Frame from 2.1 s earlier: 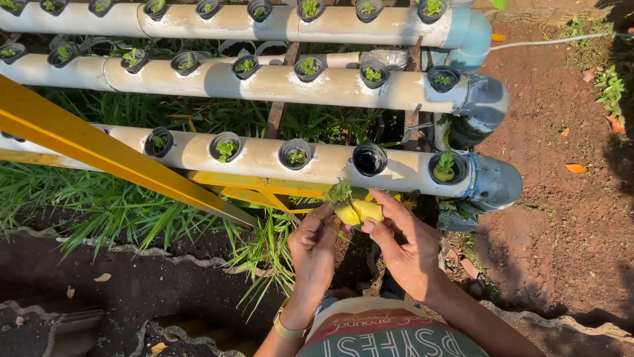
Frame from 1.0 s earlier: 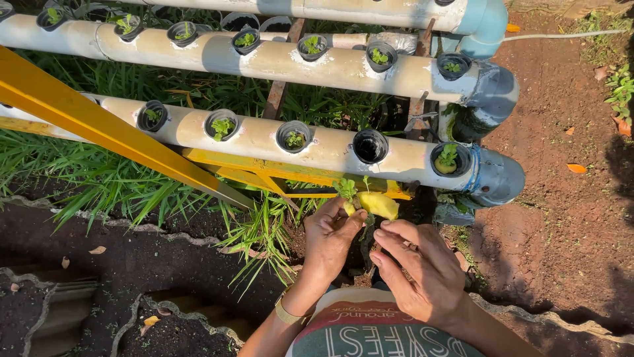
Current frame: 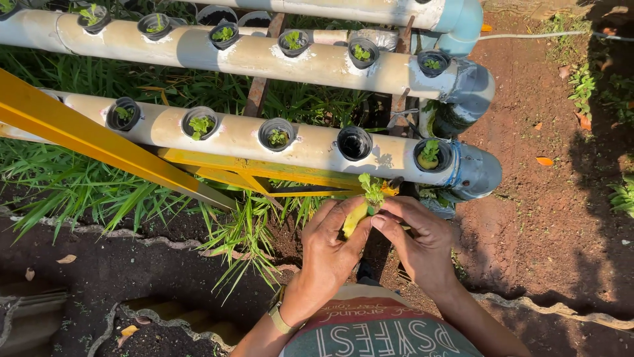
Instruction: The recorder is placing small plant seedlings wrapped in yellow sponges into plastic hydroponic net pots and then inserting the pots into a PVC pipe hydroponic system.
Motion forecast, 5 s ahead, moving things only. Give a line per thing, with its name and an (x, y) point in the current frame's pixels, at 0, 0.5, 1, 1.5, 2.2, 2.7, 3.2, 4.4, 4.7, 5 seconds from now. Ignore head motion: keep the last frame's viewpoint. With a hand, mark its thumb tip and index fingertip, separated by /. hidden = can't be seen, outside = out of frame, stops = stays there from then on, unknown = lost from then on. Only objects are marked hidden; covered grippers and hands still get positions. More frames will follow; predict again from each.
yellow sponge with green wick and seedling: (357, 216) (361, 210) (364, 217) (365, 221) (358, 226) (360, 224) (361, 235) (351, 231) stops
left hand: (366, 221)/(360, 199) (371, 217)/(366, 198) (375, 216)/(369, 198) (378, 221)/(373, 203) (365, 226)/(371, 216) (366, 225)/(370, 215) (378, 240)/(377, 223) (366, 232)/(366, 220) (372, 235)/(368, 216) (364, 225)/(362, 209)
right hand: (378, 221)/(377, 202) (383, 218)/(383, 201) (389, 220)/(390, 204) (394, 220)/(392, 208) (386, 229)/(387, 220) (385, 225)/(385, 216) (390, 234)/(388, 228) (385, 230)/(383, 226) (385, 232)/(384, 235) (382, 225)/(386, 219)

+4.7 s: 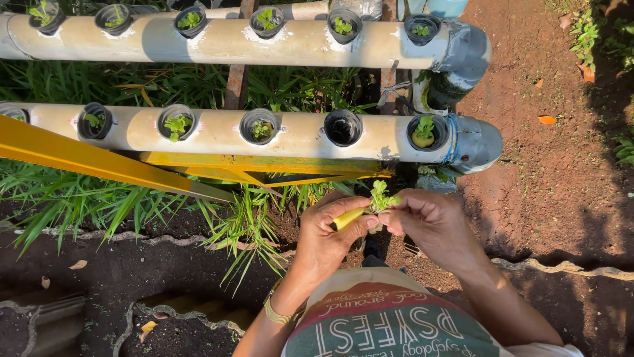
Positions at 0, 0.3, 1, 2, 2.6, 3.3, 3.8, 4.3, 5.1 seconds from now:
yellow sponge with green wick and seedling: (351, 216) (351, 216) (356, 211) (361, 226) (359, 226) (359, 237) (348, 220) (350, 178) (356, 192)
small seedling with root plug: hidden hidden hidden hidden (370, 192) (366, 196) (411, 132) (415, 126) (404, 123)
left hand: (373, 221)/(368, 201) (364, 211)/(360, 195) (364, 206)/(360, 191) (351, 218)/(350, 206) (351, 218)/(349, 205) (346, 229)/(346, 220) (336, 214)/(338, 203) (332, 180)/(332, 167) (338, 206)/(342, 181)
right hand: (386, 216)/(386, 219) (383, 209)/(387, 203) (384, 202)/(389, 191) (397, 196)/(388, 174) (385, 193)/(378, 184) (375, 198)/(371, 186) (426, 136)/(417, 123) (423, 130)/(430, 117) (386, 176)/(375, 168)

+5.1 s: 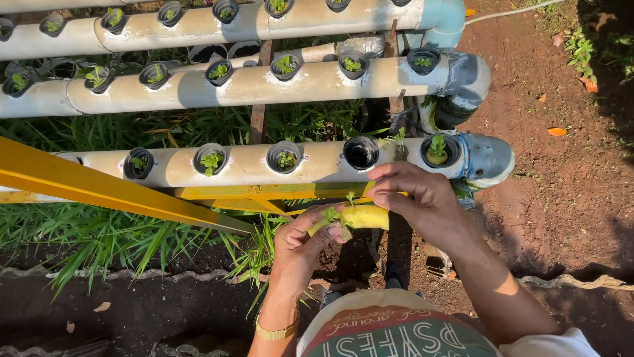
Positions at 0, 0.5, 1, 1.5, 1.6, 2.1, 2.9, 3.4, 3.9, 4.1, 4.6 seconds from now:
left hand: (338, 229)/(341, 207) (345, 222)/(349, 207) (344, 227)/(348, 207) (343, 222)/(345, 206) (345, 223)/(348, 204) (345, 228)/(344, 208) (342, 231)/(334, 217) (333, 226)/(333, 211) (348, 238)/(338, 220) (353, 237)/(340, 217) (347, 231)/(343, 213)
right hand: (380, 199)/(370, 193) (350, 240)/(354, 214) (354, 230)/(355, 211) (358, 230)/(355, 218) (358, 231)/(356, 217) (349, 237)/(352, 215) (356, 237)/(355, 222) (366, 236)/(359, 225) (365, 235)/(362, 221) (364, 231)/(358, 216) (376, 222)/(370, 209)

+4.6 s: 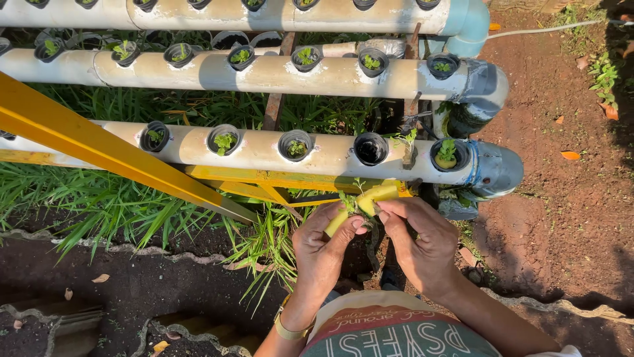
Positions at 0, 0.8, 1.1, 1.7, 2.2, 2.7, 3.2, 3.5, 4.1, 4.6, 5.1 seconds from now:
yellow sponge with green wick and seedling: (364, 202) (314, 225) (295, 218) (301, 217) (338, 214) (336, 207) (362, 162) (350, 153) stops
black plastic net pot: (295, 146) (295, 146) (295, 146) (295, 146) (295, 146) (295, 146) (295, 146) (295, 146) (295, 146) (295, 146) (321, 151)
yellow sponge with red wick and seedling: (296, 149) (296, 149) (296, 149) (296, 149) (296, 149) (296, 149) (296, 149) (296, 149) (296, 149) (296, 149) (321, 152)
left hand: (357, 221)/(355, 203) (325, 226)/(326, 216) (284, 227)/(283, 217) (289, 228)/(285, 216) (326, 221)/(324, 207) (320, 214)/(319, 200) (360, 163)/(355, 156) (347, 154)/(329, 138) (344, 162)/(321, 139) (347, 176)/(319, 147) (324, 177)/(303, 136)
right hand: (388, 214)/(383, 201) (345, 218)/(338, 206) (331, 159)/(330, 134) (318, 173)/(323, 132) (368, 199)/(366, 187) (366, 217)/(373, 193) (378, 161)/(380, 141) (367, 151)/(367, 137) (369, 148)/(368, 127) stops

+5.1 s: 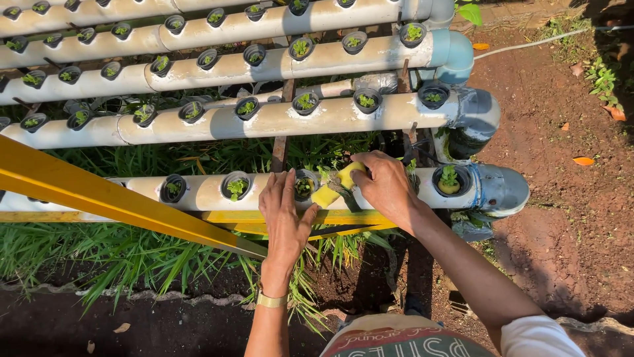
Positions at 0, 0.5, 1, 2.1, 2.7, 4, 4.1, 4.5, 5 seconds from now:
yellow sponge with green wick and seedling: (338, 184) (337, 185) (337, 188) (324, 174) stops
black plastic net pot: (302, 185) (283, 196) (284, 217) (295, 263) (281, 275) (384, 151) (447, 116) (435, 153) (436, 159)
yellow sponge with red wick and seedling: (303, 186) (286, 197) (289, 218) (291, 265) (265, 282) (231, 282) (237, 288) (282, 278) (356, 236)
left hand: (314, 207)/(290, 171) (297, 211)/(267, 183) (299, 229)/(269, 200) (308, 284)/(272, 250) (274, 291)/(259, 274) (234, 297)/(220, 274) (239, 301)/(228, 281) (282, 295)/(266, 264) (352, 251)/(344, 226)
right hand: (356, 173)/(355, 157) (353, 176)/(353, 156) (353, 178)/(361, 154) (318, 239)/(297, 236) (301, 264)/(298, 259) (395, 172)/(393, 160) (449, 136)/(452, 125) (449, 167)/(450, 157) (435, 187)/(441, 167)

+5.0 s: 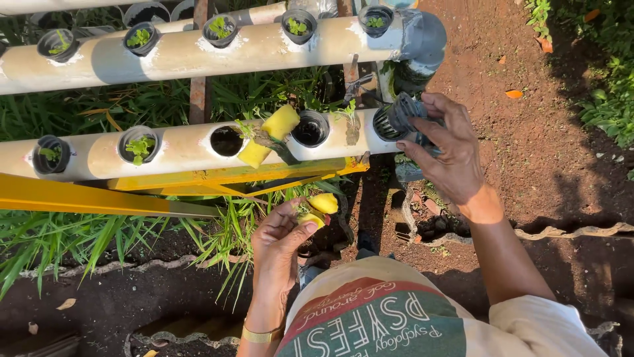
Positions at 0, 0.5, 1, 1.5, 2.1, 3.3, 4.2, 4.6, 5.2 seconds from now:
yellow sponge with red wick and seedling: (316, 210) (350, 206) (343, 205) (347, 205) (342, 210) (325, 211) (319, 213) (323, 194) (325, 136)
tiny seedling with root plug: hidden hidden hidden hidden hidden hidden hidden (389, 204) (415, 198)
left hand: (313, 227)/(302, 198) (343, 220)/(333, 191) (323, 223)/(322, 194) (342, 232)/(335, 200) (347, 234)/(334, 201) (322, 237)/(312, 206) (312, 227)/(309, 212) (313, 207)/(304, 189) (314, 127)/(323, 98)
right hand: (400, 147)/(408, 123) (369, 230)/(372, 212) (351, 231)/(349, 214) (351, 229)/(353, 209) (350, 227)/(353, 213) (327, 237)/(326, 222) (332, 227)/(325, 218) (397, 210)/(393, 201) (422, 201)/(419, 194)

